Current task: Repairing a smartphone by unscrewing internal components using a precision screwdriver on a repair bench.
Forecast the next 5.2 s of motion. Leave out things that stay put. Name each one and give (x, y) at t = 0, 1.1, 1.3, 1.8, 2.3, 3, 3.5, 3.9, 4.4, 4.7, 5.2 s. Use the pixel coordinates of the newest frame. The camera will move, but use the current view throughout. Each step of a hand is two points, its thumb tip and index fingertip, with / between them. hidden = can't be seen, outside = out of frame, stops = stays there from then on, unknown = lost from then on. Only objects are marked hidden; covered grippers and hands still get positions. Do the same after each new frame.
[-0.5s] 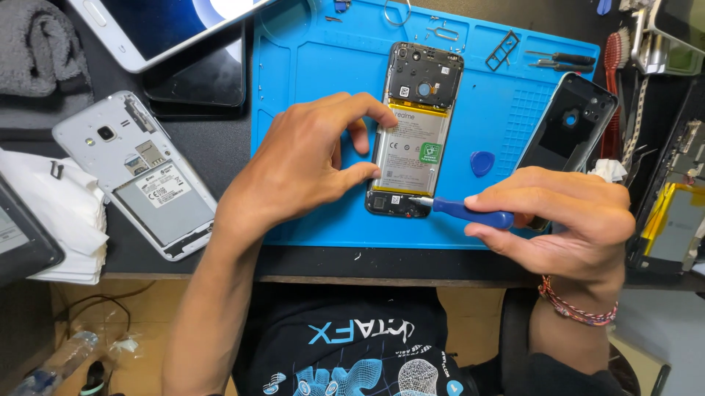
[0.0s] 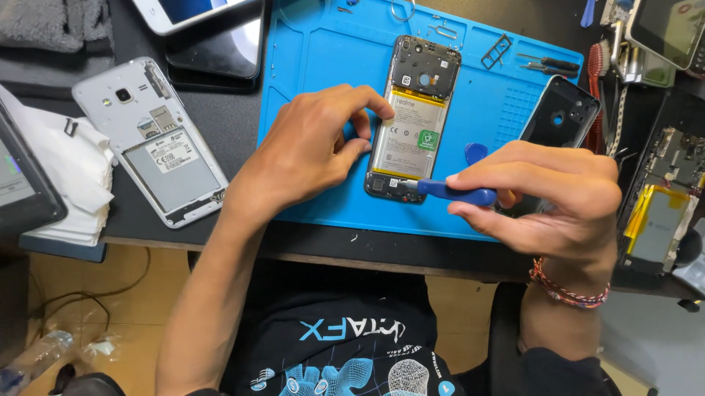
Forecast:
blue precision screwdriver: (448, 191) (432, 225) (431, 223) (429, 219) (418, 204) (419, 231) (423, 235) (427, 229) (427, 230) (424, 235) (434, 234)
left hand: (356, 142)/(385, 120) (345, 163)/(379, 157) (345, 165)/(378, 159) (344, 169)/(379, 161) (415, 219)/(407, 209) (383, 219)/(440, 203) (384, 214)/(438, 175) (428, 228)/(439, 181) (419, 225)/(441, 175) (384, 221)/(449, 150) (395, 216)/(453, 149)
right hand: (446, 201)/(455, 183) (421, 225)/(435, 218) (419, 225)/(432, 218) (414, 221)/(429, 215) (382, 213)/(444, 214) (419, 230)/(409, 220) (410, 242)/(410, 224) (404, 251)/(434, 219) (395, 254)/(432, 221) (426, 229)/(410, 234) (417, 242)/(413, 230)

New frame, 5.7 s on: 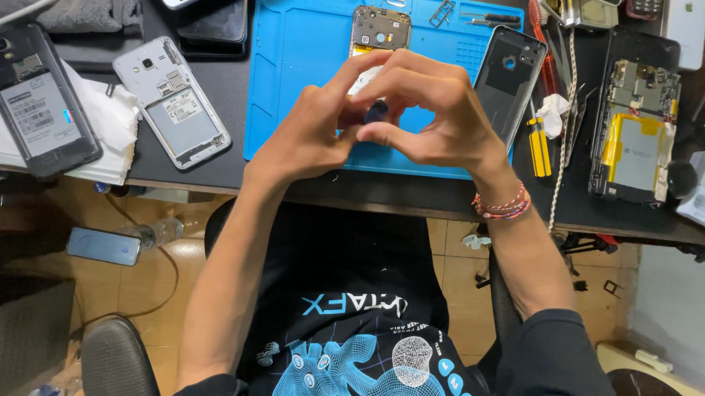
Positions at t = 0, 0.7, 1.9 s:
blue precision screwdriver: (376, 112) (372, 120) (349, 118)
left hand: (354, 131)/(389, 58) (347, 133)/(390, 80) (349, 139)/(377, 95)
right hand: (354, 132)/(358, 103) (369, 120)/(359, 115) (335, 127)/(356, 109)

